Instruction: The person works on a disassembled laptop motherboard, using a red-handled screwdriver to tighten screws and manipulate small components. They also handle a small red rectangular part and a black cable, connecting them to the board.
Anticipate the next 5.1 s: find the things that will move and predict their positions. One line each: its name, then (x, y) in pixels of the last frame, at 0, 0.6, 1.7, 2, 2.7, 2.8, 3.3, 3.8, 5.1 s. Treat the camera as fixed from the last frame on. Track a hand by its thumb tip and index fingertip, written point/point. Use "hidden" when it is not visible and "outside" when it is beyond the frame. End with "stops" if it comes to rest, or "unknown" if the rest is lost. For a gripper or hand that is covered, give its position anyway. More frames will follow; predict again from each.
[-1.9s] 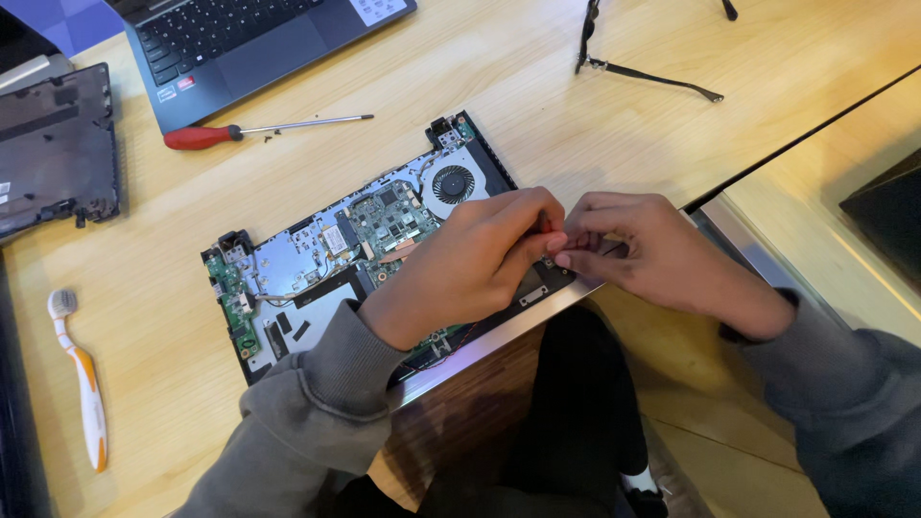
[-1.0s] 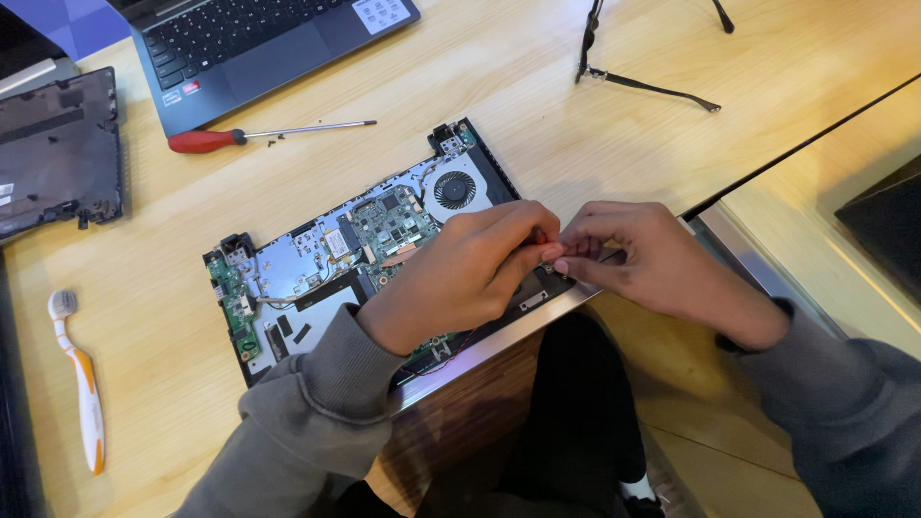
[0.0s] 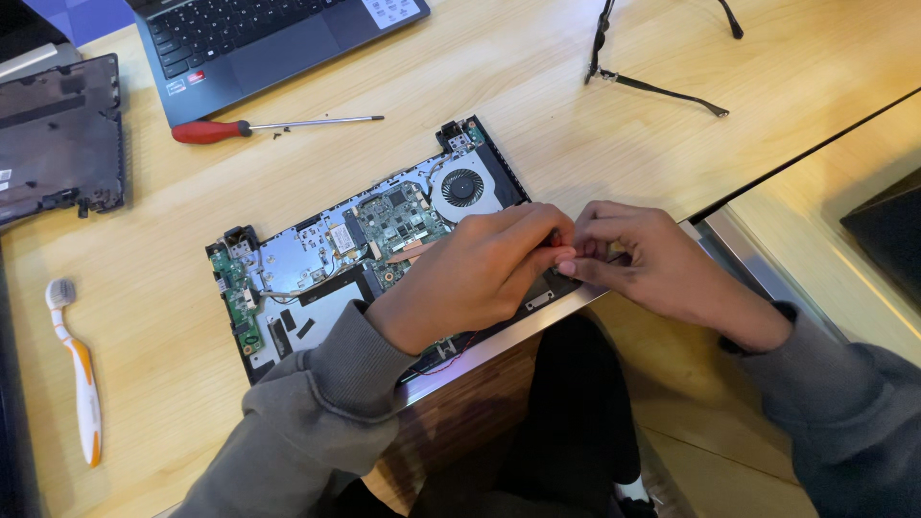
small red precision screwdriver: (555, 246) (575, 239) (570, 248) (556, 232) (590, 238) (587, 240) (583, 235) (571, 223) (375, 186)
left hand: (563, 250)/(563, 250) (581, 237)/(573, 241) (568, 227)/(584, 237) (544, 238)/(595, 207) (596, 243)/(601, 229) (598, 250)/(579, 242) (551, 230)/(584, 238) (580, 231)/(560, 245) (366, 177)/(364, 194)
right hand: (558, 265)/(569, 272) (554, 266)/(576, 270) (547, 272)/(558, 255) (556, 263)/(570, 251) (565, 248)/(607, 269) (564, 247)/(599, 270) (554, 253)/(560, 249) (552, 247)/(571, 257) (544, 280)/(524, 249)

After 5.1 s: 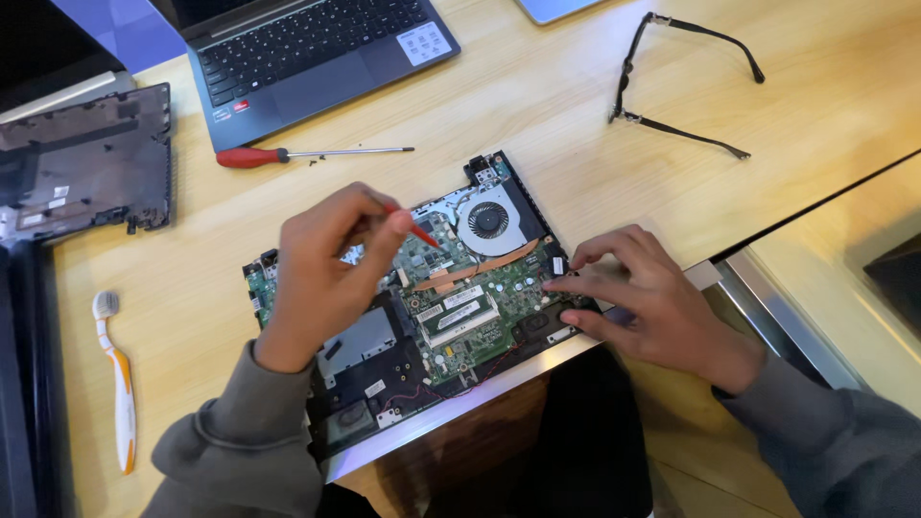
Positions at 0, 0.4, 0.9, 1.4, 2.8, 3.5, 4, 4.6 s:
small red precision screwdriver: (412, 226) (289, 205) (221, 182) (223, 171) (239, 181) (243, 183) (243, 184) (303, 210)
left hand: (405, 218)/(401, 232) (277, 198)/(278, 220) (193, 173)/(217, 195) (226, 173)/(229, 172) (213, 171)/(227, 174) (218, 171)/(232, 174) (215, 172)/(231, 178) (282, 198)/(299, 212)
right hand: (566, 317)/(547, 286) (565, 317)/(539, 289) (519, 237)/(508, 226) (349, 156)/(347, 149) (323, 170)/(322, 168) (324, 178)/(313, 174) (325, 187)/(322, 180) (395, 218)/(400, 224)

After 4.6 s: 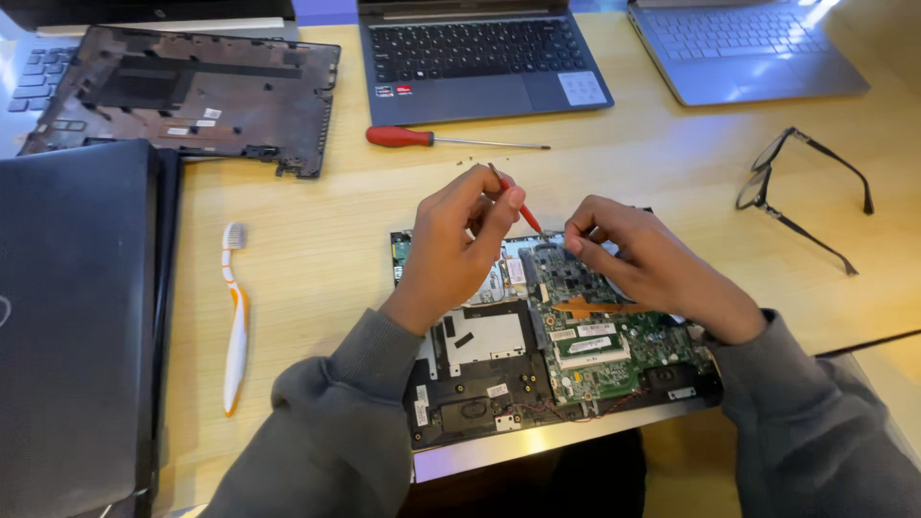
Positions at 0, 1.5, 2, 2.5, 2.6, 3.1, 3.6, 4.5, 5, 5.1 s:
small red precision screwdriver: (521, 207) (728, 279) (723, 275) (717, 276) (716, 273) (715, 271) (719, 279) (730, 301) stops
left hand: (511, 191)/(510, 208) (730, 273)/(708, 281) (725, 271)/(708, 277) (717, 270)/(703, 274) (715, 264)/(698, 274) (715, 263)/(693, 272) (721, 276)/(714, 277) (722, 314)/(726, 301) stops
right hand: (572, 241)/(572, 247) (697, 308)/(699, 306) (707, 311)/(700, 306) (701, 311)/(697, 310) (702, 309)/(693, 308) (702, 307)/(691, 309) (699, 312)/(693, 311) (712, 314)/(707, 307) stops

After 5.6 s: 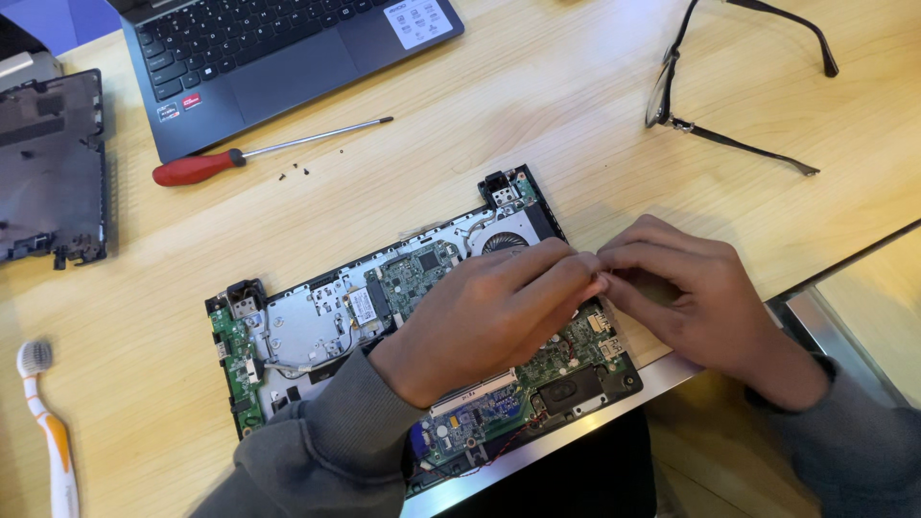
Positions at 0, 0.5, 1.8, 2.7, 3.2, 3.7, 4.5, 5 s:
small red precision screwdriver: (600, 273) (606, 259) (611, 249) (612, 275) (579, 233) (614, 254) (593, 239) (604, 246)
left hand: (595, 297)/(591, 277) (587, 263)/(593, 263) (607, 268)/(621, 242) (608, 283)/(631, 279) (619, 254)/(574, 258) (627, 266)/(613, 259) (602, 252)/(576, 249) (615, 265)/(595, 249)
right hand: (597, 284)/(592, 269) (584, 284)/(597, 285) (576, 277)/(609, 280) (587, 289)/(575, 276) (570, 260)/(600, 262) (600, 287)/(575, 268) (579, 273)/(594, 273) (575, 265)/(598, 273)

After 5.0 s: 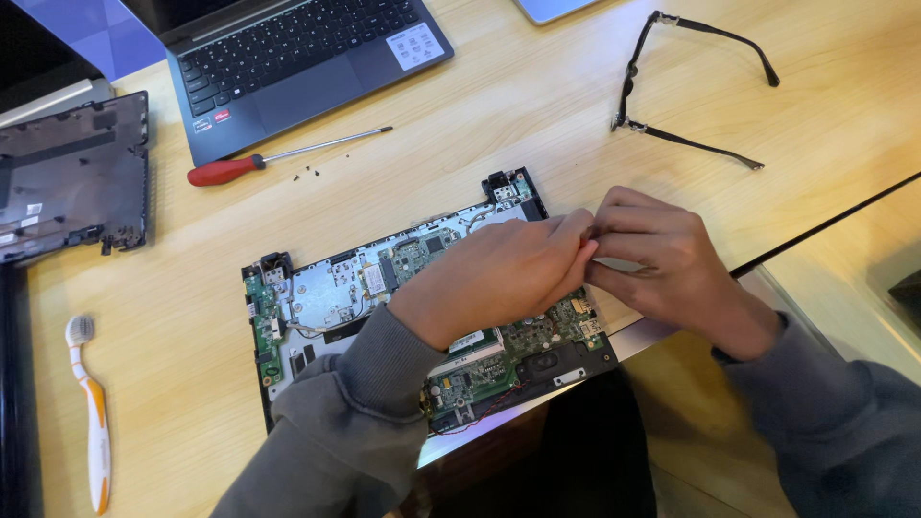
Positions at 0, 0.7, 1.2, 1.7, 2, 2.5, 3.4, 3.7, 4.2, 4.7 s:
small red precision screwdriver: (589, 239) (584, 241) (470, 240) (344, 238) (346, 246) (353, 249) (358, 249) (363, 250) (370, 254) (370, 254)
thin black fan cable: hidden hidden hidden hidden (457, 263) (472, 260) (464, 274) (471, 280) (471, 272) (472, 270)
left hand: (594, 252)/(582, 242) (587, 250)/(571, 254) (569, 240)/(551, 257) (326, 220)/(349, 288) (332, 234)/(328, 276) (342, 236)/(339, 275) (349, 237)/(338, 275) (356, 240)/(343, 274) (362, 245)/(347, 277) (363, 244)/(349, 277)
right hand: (564, 256)/(583, 263) (563, 261)/(578, 269) (551, 262)/(552, 256) (485, 314)/(455, 292) (470, 281)/(465, 271) (478, 253)/(477, 249) (484, 292)/(479, 287) (493, 303)/(492, 294) (484, 280)/(485, 274) (484, 278)/(481, 269)

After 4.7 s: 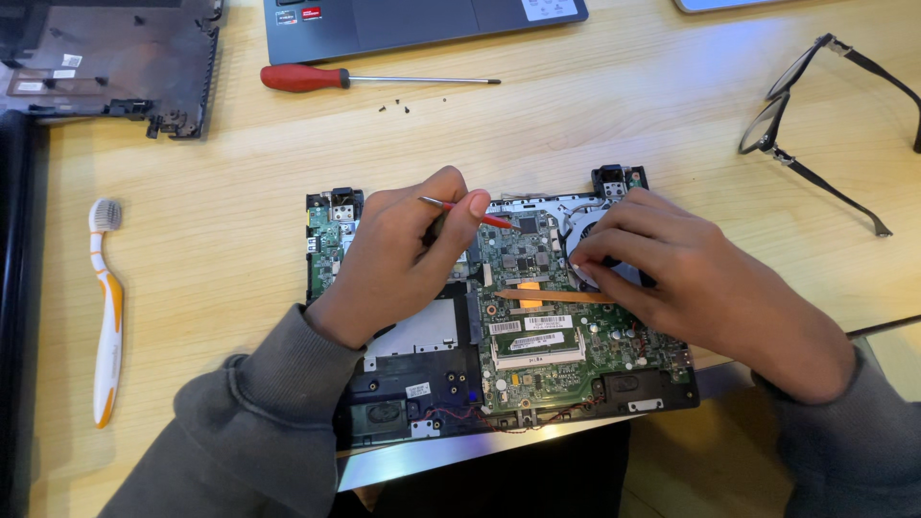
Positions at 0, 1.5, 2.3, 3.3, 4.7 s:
small red precision screwdriver: (479, 216) (482, 226) (484, 229) (553, 295) (575, 316)
left hand: (478, 204)/(444, 236) (482, 214)/(451, 246) (486, 219)/(450, 248) (540, 301)/(521, 299) (563, 331)/(576, 309)
right hand: (581, 273)/(579, 262) (589, 286)/(579, 271) (615, 302)/(591, 296) (599, 317)/(593, 292) (601, 312)/(594, 303)

